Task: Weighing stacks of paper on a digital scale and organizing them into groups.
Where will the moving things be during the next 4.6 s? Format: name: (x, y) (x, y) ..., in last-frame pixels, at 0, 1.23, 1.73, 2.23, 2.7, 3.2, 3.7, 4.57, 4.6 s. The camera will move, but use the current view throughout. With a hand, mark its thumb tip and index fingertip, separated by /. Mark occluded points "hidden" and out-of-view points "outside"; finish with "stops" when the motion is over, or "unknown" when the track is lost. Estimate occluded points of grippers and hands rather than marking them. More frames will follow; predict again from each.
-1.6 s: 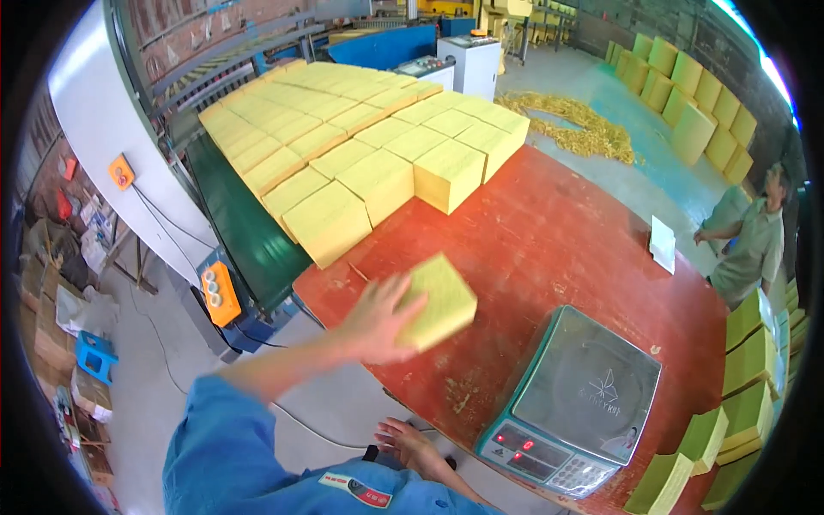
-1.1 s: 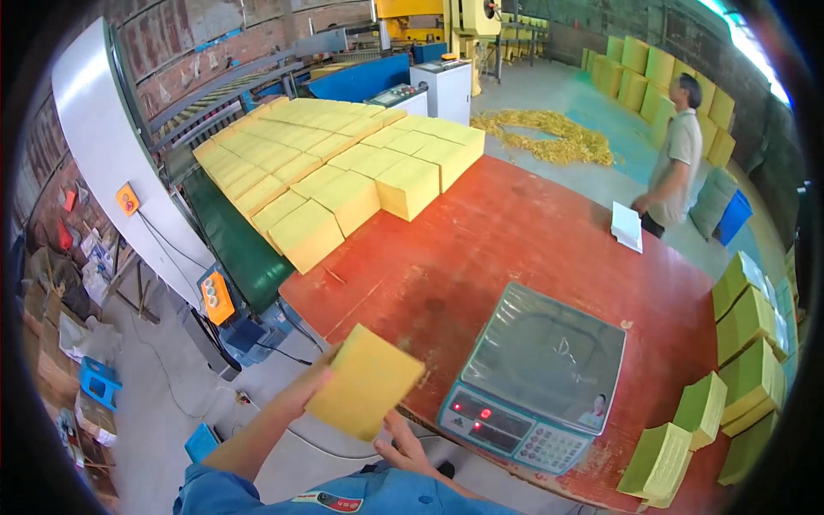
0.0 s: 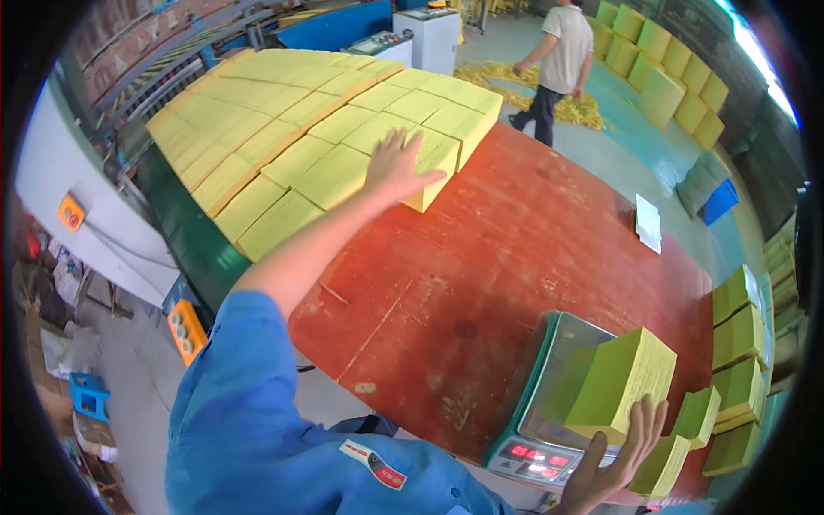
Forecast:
stack of yellow paper: (623, 385) (612, 436) (612, 436) (612, 436) (612, 436) (612, 436) (605, 421) (612, 399) (612, 399)
stack of yellow paper: (425, 170) (401, 406) (402, 434) (676, 374) (669, 364) (671, 377) (659, 359) (666, 364) (666, 364)
left hand: (444, 179)/(420, 139) (356, 418)/(375, 400) (374, 457)/(381, 426) (663, 391)/(663, 359) (691, 353)/(665, 333) (692, 368)/(659, 344) (637, 322)/(629, 311) (383, 360)/(373, 340) (387, 363)/(376, 342)
right hand: (605, 433)/(637, 402) (432, 415)/(447, 377) (440, 449)/(455, 412) (690, 386)/(668, 372) (682, 367)/(666, 359) (676, 376)/(661, 367) (668, 380)/(660, 362) (634, 463)/(632, 453) (632, 465)/(630, 454)

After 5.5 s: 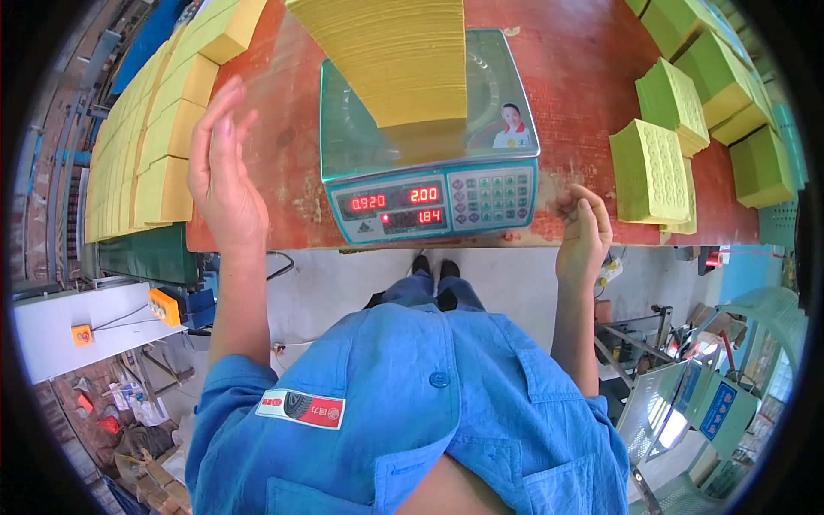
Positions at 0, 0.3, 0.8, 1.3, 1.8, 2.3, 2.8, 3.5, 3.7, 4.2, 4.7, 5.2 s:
thin sheaf of yellow paper: hidden hidden outside outside outside (423, 10) (660, 69) (659, 173) stops
left hand: (220, 122)/(235, 89) (334, 26)/outside outside outside outside (381, 66)/(389, 63) (403, 177)/(413, 130) (394, 211)/(388, 169) (340, 216)/(326, 180) (278, 59)/(276, 20) (369, 1)/outside outside
right hand: (585, 203)/(575, 187) (563, 224)/(554, 211) (550, 249)/(544, 234) (576, 228)/(568, 214) (596, 208)/(588, 196) (586, 158)/(549, 138) (698, 103)/(700, 77) (694, 114)/(697, 100) (707, 104)/(712, 87) (589, 81)/(581, 49) (557, 119)/(544, 87) (557, 122)/(542, 96)

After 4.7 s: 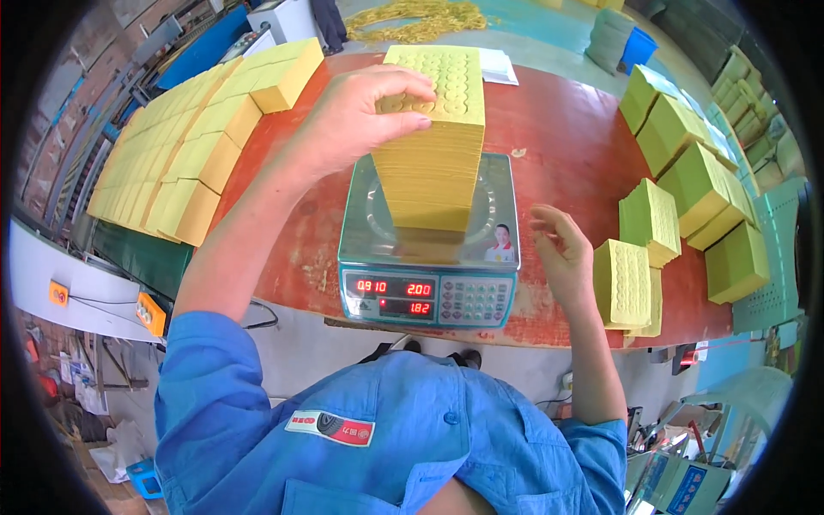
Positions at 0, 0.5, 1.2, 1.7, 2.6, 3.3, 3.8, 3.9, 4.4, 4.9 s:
stack of yellow paper: (429, 203) (429, 203) (429, 203) (429, 203) (429, 203) (460, 246) (497, 266) (501, 262) (698, 299) (700, 289)
stack of yellow paper: (433, 121) (433, 121) (433, 121) (433, 121) (433, 121) (452, 180) (508, 200) (512, 199) (727, 267) (729, 254)
thin sheaf of yellow paper: (435, 81) (433, 80) (624, 181) (659, 212) stops
left hand: (420, 125)/(431, 102) (415, 112)/(415, 110) (513, 272)/(529, 236) (495, 280)/(497, 242) (330, 182)/(307, 148) (412, 137)/(424, 151) (468, 153)/(473, 168) (461, 152)/(468, 163) (702, 231)/(688, 232) (728, 254)/(711, 258)
right hand: (541, 238)/(535, 211) (540, 241)/(532, 219) (651, 220)/(653, 192) (679, 227)/(672, 212) (593, 177)/(589, 157) (520, 223)/(510, 212) (499, 304)/(472, 287) (497, 298)/(479, 277) (687, 321)/(678, 304) (705, 296)/(699, 293)

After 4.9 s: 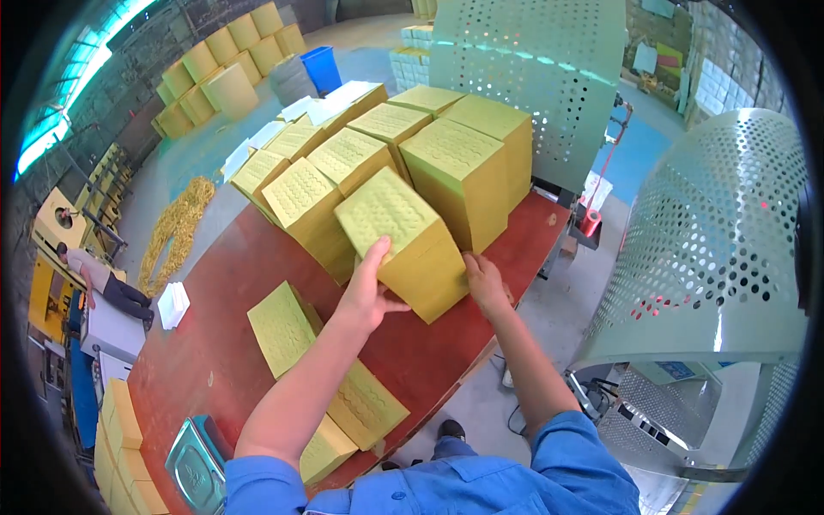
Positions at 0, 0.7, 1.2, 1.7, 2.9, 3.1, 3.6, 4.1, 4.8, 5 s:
stack of yellow paper: (431, 283) (429, 259) (396, 289) stops
stack of yellow paper: (393, 229) (419, 212) (375, 244) stops
stack of yellow paper: (124, 435) (124, 435) (124, 435) (124, 435) (147, 416) (151, 413) (188, 459) (210, 508) outside outside
stack of yellow paper: (116, 399) (116, 399) (116, 399) (116, 399) (118, 387) (125, 385) (146, 431) (158, 480) (156, 501) (156, 501)
left hand: (384, 241)/(400, 247) (408, 229)/(403, 222) (168, 469)/(178, 457) outside (113, 378)/(106, 372) (116, 374)/(116, 372) (142, 416)/(136, 411) (155, 463)/(140, 456) outside outside
right hand: (463, 260)/(462, 256) (469, 291)/(470, 276) (266, 438)/(251, 433) outside outside outside outside outside outside outside

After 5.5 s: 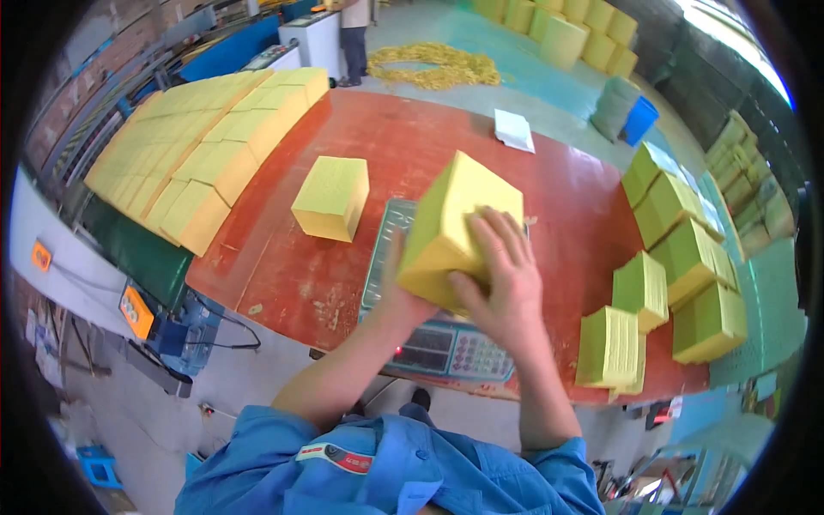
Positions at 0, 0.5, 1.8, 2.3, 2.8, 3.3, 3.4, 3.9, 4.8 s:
stack of yellow paper: (460, 234) (480, 245) (497, 239) (497, 239) (497, 239) (470, 285) (477, 280) stops
stack of yellow paper: (331, 197) (353, 189) (252, 318) (416, 225) (497, 203) (496, 205) (501, 200) (501, 221) (501, 221)
left hand: (392, 231)/(451, 221) (357, 195)/(323, 159) (231, 331)/(246, 315) (346, 245)/(366, 218) (480, 167)/(472, 177) (440, 191)/(452, 189) (458, 200)/(467, 198) (259, 265)/(290, 265) (280, 236)/(317, 243)
right hand: (460, 280)/(480, 224) (479, 295)/(485, 248) (277, 324)/(294, 307) (495, 240)/(472, 237) (540, 203)/(517, 215) (536, 222)/(518, 214) (535, 215)/(517, 207) (585, 317)/(562, 304) (571, 331)/(548, 320)

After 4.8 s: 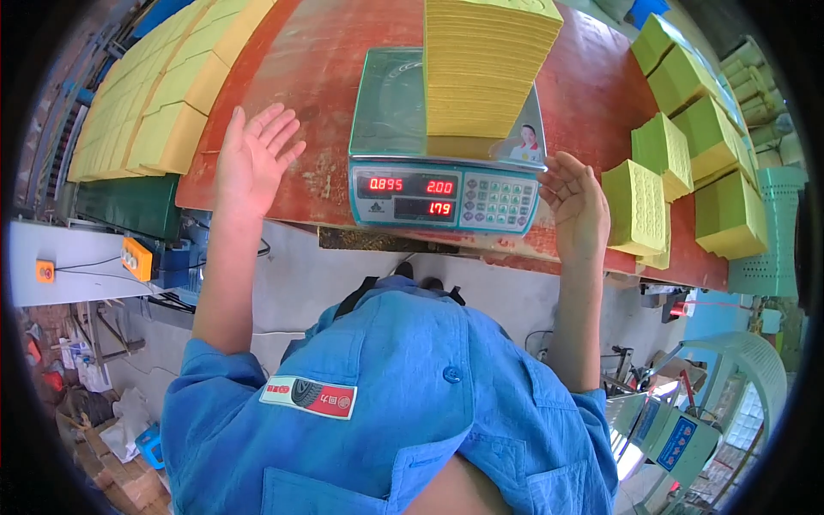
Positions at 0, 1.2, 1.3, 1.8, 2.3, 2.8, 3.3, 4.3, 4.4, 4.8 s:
stack of yellow paper: (472, 108) (474, 146) (476, 151) (533, 173) (719, 245) (689, 215) (689, 209) hidden hidden hidden
stack of yellow paper: (487, 39) (467, 63) (475, 67) (503, 76) (723, 196) (706, 174) (710, 177) hidden hidden hidden
left hand: (237, 111)/(282, 110) (444, 10)/(455, 35) (454, 12)/(463, 38) (437, 16)/(449, 34) (733, 176)/(717, 177) (713, 175)/(701, 178) (708, 173)/(689, 167) (193, 179)/(189, 182) (176, 186)/(176, 187) (163, 170)/(153, 168)
right hand: (589, 170)/(560, 158) (488, 195)/(466, 190) (481, 193)/(456, 184) (537, 215)/(532, 185) (710, 259)/(705, 241) (691, 238)/(684, 230) (678, 230)/(681, 228) (393, 204)/(377, 200) (348, 217)/(331, 212) (284, 219)/(271, 217)

